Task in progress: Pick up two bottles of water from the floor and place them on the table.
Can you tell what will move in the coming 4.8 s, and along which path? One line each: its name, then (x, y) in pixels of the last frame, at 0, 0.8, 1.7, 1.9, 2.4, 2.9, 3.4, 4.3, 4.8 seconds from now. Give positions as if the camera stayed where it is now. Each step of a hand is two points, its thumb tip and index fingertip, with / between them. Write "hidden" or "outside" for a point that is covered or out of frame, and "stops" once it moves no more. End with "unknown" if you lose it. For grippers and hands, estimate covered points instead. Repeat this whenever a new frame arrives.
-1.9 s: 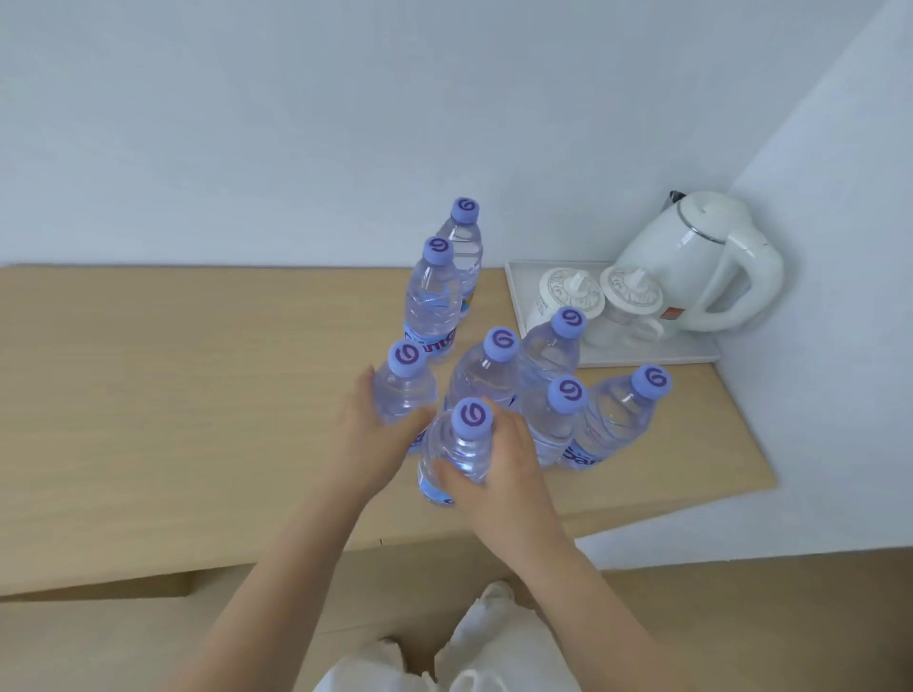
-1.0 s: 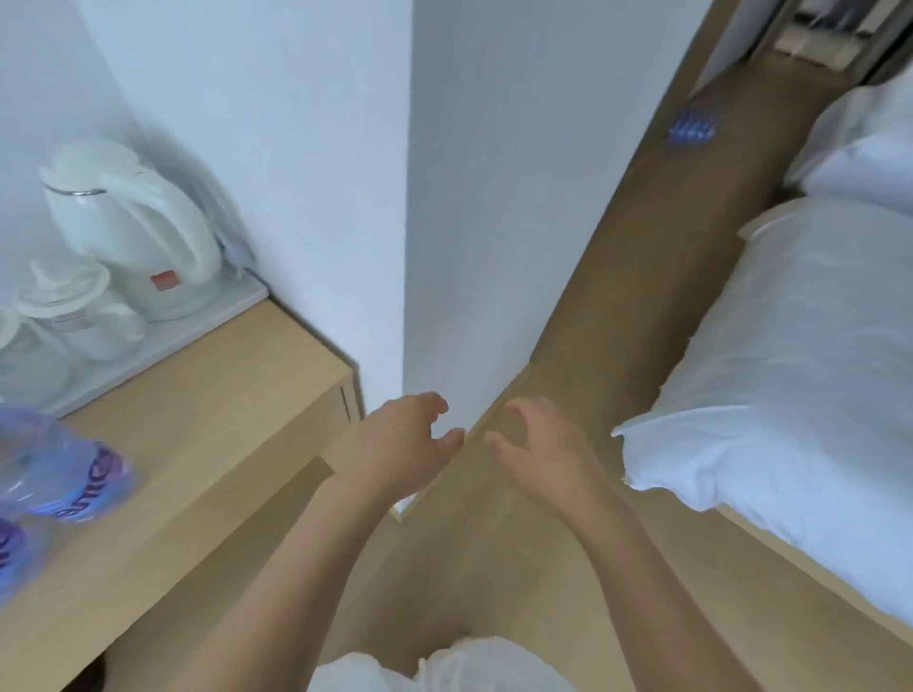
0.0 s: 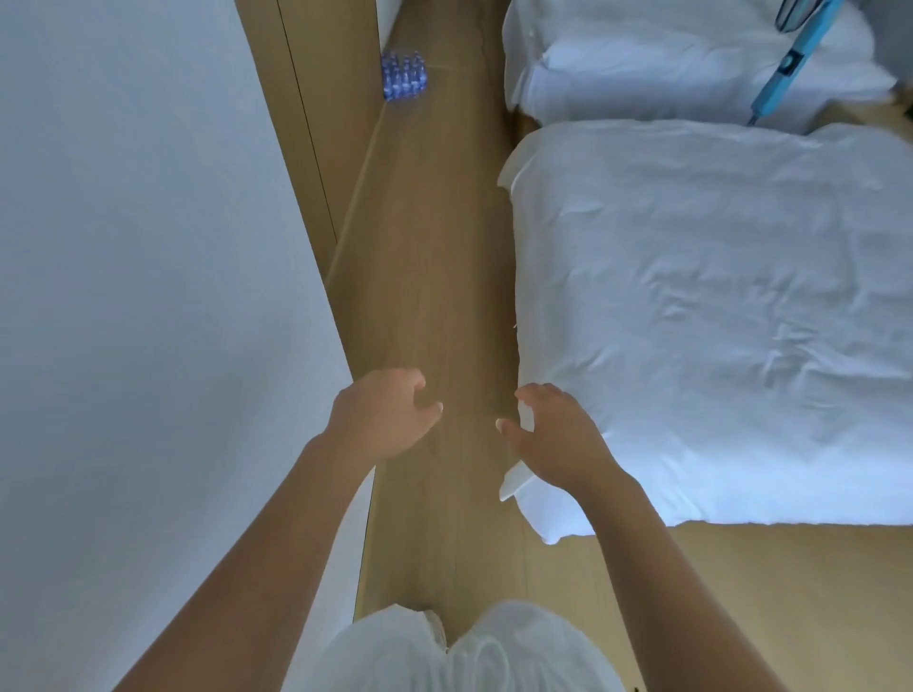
left hand: (436, 393)/(420, 374) (450, 160)/(435, 162) (435, 41)/(426, 46) (437, 33)/(429, 38) outside outside outside outside (425, 2)/(416, 9)
right hand: (501, 412)/(515, 390) (490, 168)/(499, 170) (465, 53)/(470, 54) (466, 43)/(471, 44) outside outside outside outside outside

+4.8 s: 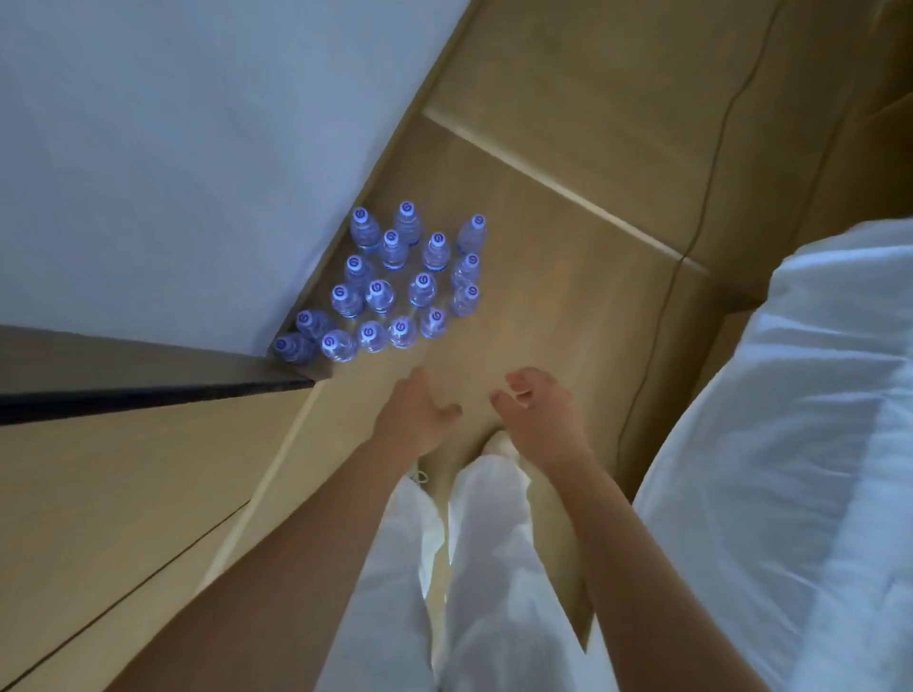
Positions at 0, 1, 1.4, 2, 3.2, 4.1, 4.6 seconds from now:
water bottle with purple cap: (465, 300) (464, 300) (465, 309) (474, 281) hidden hidden hidden
left hand: (460, 404)/(425, 368) (453, 326)/(429, 307) (447, 315)/(435, 305) (453, 309)/(423, 299) unknown
right hand: (494, 392)/(504, 378) (457, 308)/(465, 291) (456, 316)/(463, 298) (464, 293)/(459, 259) unknown

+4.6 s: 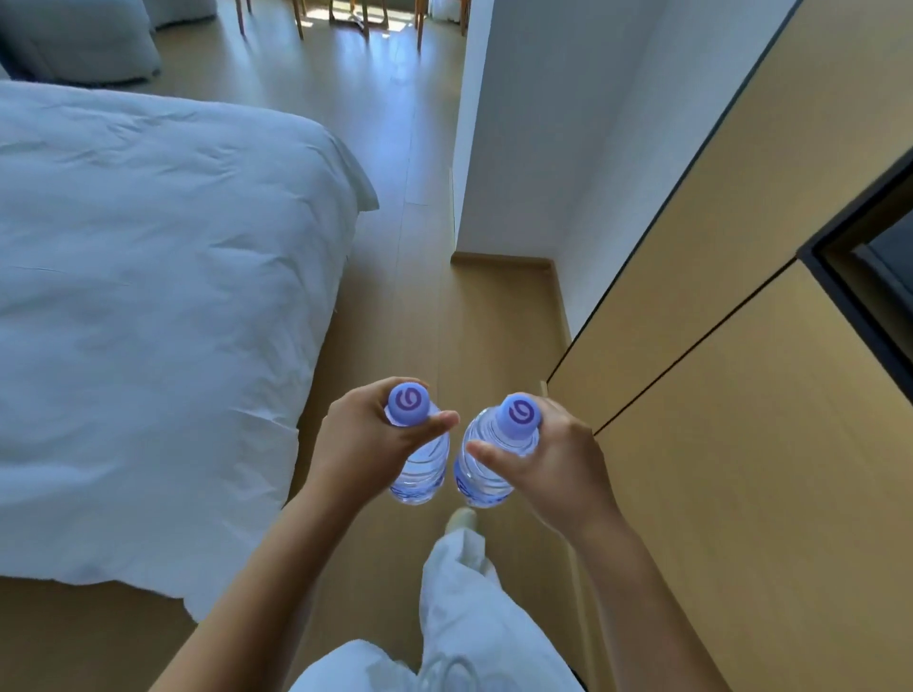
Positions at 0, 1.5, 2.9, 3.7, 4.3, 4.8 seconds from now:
water bottle with purple cap: (417, 447) (369, 26) outside outside outside outside
water bottle with purple cap: (495, 452) (405, 30) outside outside outside outside
left hand: (458, 414)/(434, 411) (385, 9)/(376, 2) outside outside outside outside
right hand: (468, 444)/(496, 422) (392, 17)/(404, 14) outside outside outside outside

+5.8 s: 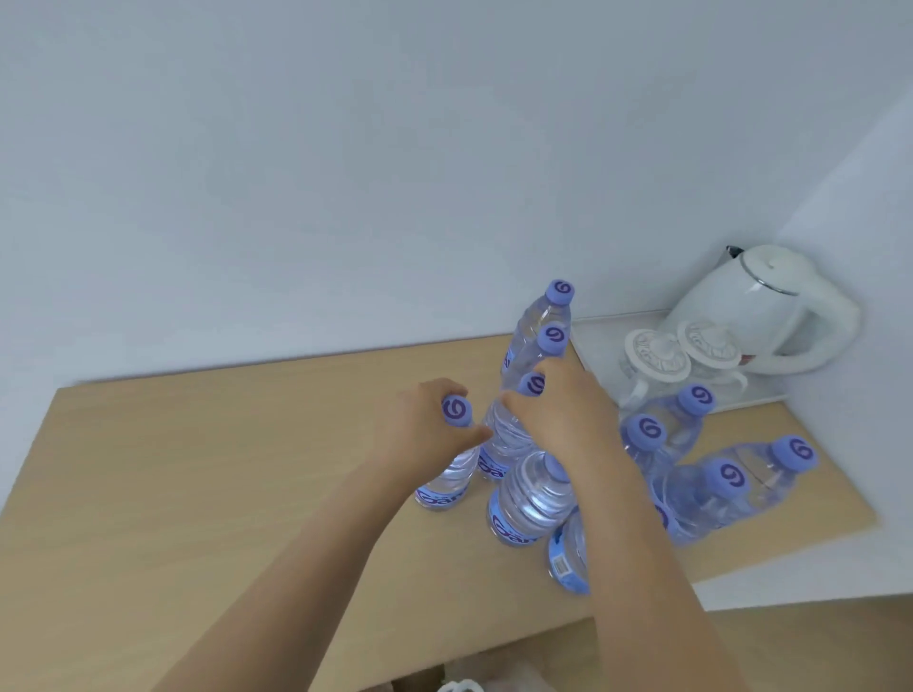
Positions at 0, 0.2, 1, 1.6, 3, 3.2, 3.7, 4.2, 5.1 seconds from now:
left hand: (488, 425)/(470, 392) (511, 407)/(492, 363) outside outside outside outside outside outside outside
right hand: (513, 388)/(541, 397) (519, 405)/(545, 406) outside outside outside outside outside outside outside

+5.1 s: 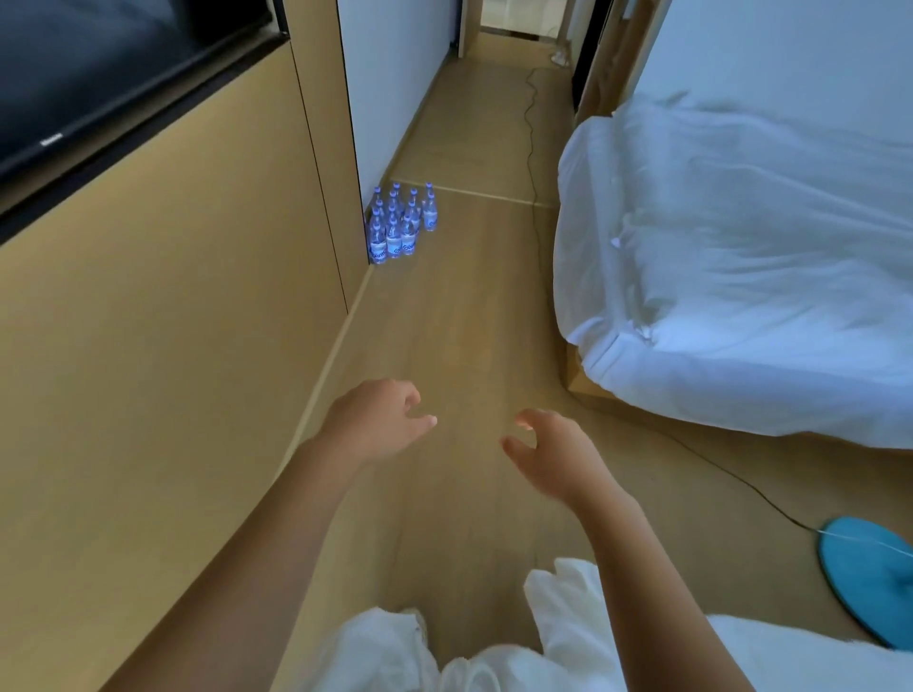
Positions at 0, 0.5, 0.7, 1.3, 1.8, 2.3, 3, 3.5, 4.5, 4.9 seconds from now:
water bottle with purple cap: (394, 238) (394, 238) (394, 238) (394, 238) (394, 238) (394, 238) (394, 238) (398, 233) (412, 74) (445, 87)
water bottle with purple cap: (408, 235) (408, 235) (408, 235) (408, 235) (408, 235) (408, 235) (408, 235) (414, 229) (405, 76) (418, 84)
left hand: (435, 412)/(417, 398) (440, 249)/(427, 249) (450, 199)/(438, 202) (439, 131)/(427, 136) (422, 109)/(416, 113) (414, 153)/(401, 161) (406, 232)/(390, 234) (405, 228)/(392, 229) (421, 65)/(407, 62) (449, 67)/(435, 75)
right hand: (502, 431)/(511, 408) (488, 263)/(494, 260) (498, 202)/(502, 203) (469, 128)/(472, 133) (448, 107)/(449, 114) (438, 139)/(442, 145) (409, 235)/(410, 230) (413, 230)/(412, 226) (415, 77)/(395, 71) (434, 86)/(413, 78)

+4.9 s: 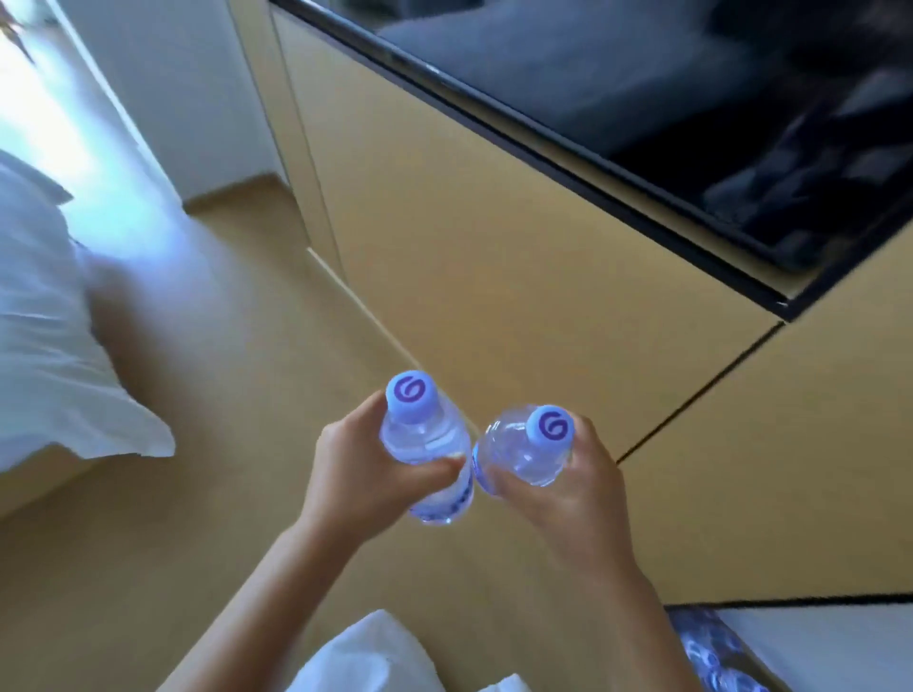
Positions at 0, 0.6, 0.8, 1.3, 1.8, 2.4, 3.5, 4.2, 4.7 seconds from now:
water bottle with purple cap: (428, 448) (87, 308) (70, 234) (37, 123) outside outside outside outside outside
water bottle with purple cap: (522, 448) (198, 293) (154, 216) (120, 121) (32, 46) outside outside outside outside
left hand: (453, 467)/(440, 414) (101, 291)/(88, 285) (91, 216)/(67, 215) (44, 97)/(34, 115) outside outside outside outside outside
right hand: (482, 463)/(523, 425) (175, 313)/(200, 280) (131, 233)/(154, 207) (100, 130)/(119, 115) (14, 52)/(33, 40) outside outside outside outside

